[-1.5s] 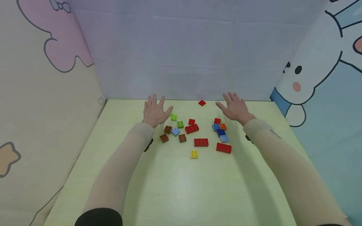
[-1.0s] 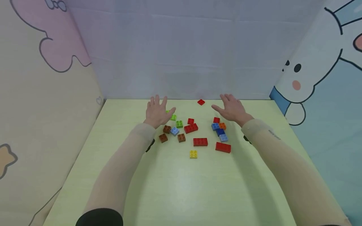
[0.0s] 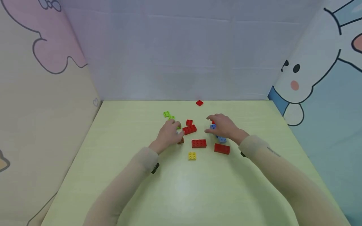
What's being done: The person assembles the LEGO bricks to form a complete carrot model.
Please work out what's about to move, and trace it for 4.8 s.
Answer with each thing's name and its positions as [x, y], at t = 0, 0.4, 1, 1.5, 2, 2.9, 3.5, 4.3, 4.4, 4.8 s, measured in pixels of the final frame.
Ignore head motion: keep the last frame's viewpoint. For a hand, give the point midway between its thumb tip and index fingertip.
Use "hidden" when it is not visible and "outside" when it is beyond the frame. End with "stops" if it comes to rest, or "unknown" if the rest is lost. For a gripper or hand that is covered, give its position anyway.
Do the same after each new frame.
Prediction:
long red brick: [199, 144] [199, 144] [199, 144] [199, 144] [199, 147] [194, 151] stops
left hand: [181, 129] [190, 149] [192, 156] stops
right hand: [206, 126] [201, 138] [197, 143] [197, 144] [198, 148] [192, 152] stops

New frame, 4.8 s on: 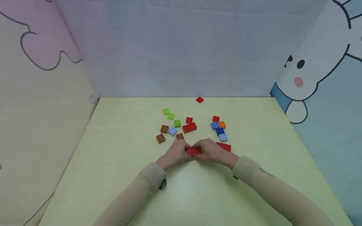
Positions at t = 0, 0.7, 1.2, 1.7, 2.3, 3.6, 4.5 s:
long red brick: [225, 147] [225, 147] [225, 147] [225, 147] [219, 147] [204, 148] [201, 149]
right hand: [192, 154] [191, 153] [197, 152] [214, 147] [216, 148] [200, 149] [195, 151]

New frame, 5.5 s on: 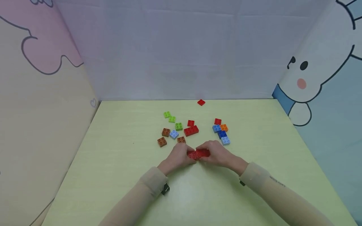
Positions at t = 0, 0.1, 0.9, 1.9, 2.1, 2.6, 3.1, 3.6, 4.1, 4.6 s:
left hand: [195, 158] [195, 158] [195, 158] [195, 159] [194, 159] [194, 157] [192, 135] [192, 131] [192, 134] [190, 133]

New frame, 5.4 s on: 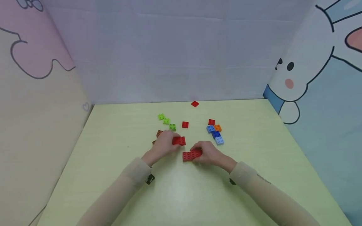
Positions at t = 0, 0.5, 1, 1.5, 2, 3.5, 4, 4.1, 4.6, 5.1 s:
long red brick: [179, 141] [183, 150] [183, 153] [183, 153] [183, 153] [184, 154] stops
left hand: [180, 142] [183, 151] [186, 155] [186, 155] [186, 156] [187, 157] [189, 157] [191, 155] stops
right hand: [190, 156] [191, 156] [191, 156] [190, 156] [191, 156] [190, 157] [190, 156] [189, 156] [193, 155] [215, 142]

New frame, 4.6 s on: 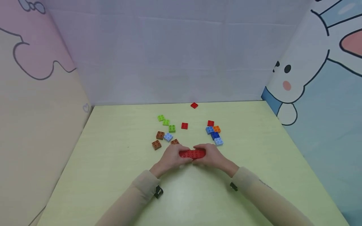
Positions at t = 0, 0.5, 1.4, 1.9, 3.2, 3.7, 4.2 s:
light blue square brick: [218, 142] [218, 142] [218, 142] [216, 143] [203, 151] stops
right hand: [192, 155] [214, 143] [216, 143] [213, 143] [200, 153] stops

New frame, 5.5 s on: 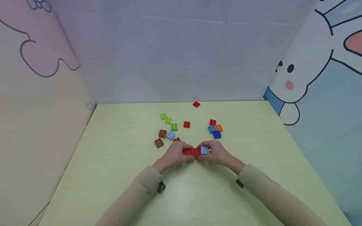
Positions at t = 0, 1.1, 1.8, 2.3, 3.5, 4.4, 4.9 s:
brown square brick: [159, 143] [159, 143] [161, 143] [170, 143] [180, 150] stops
left hand: [194, 154] [164, 141] [162, 144] [172, 143] [183, 151] stops

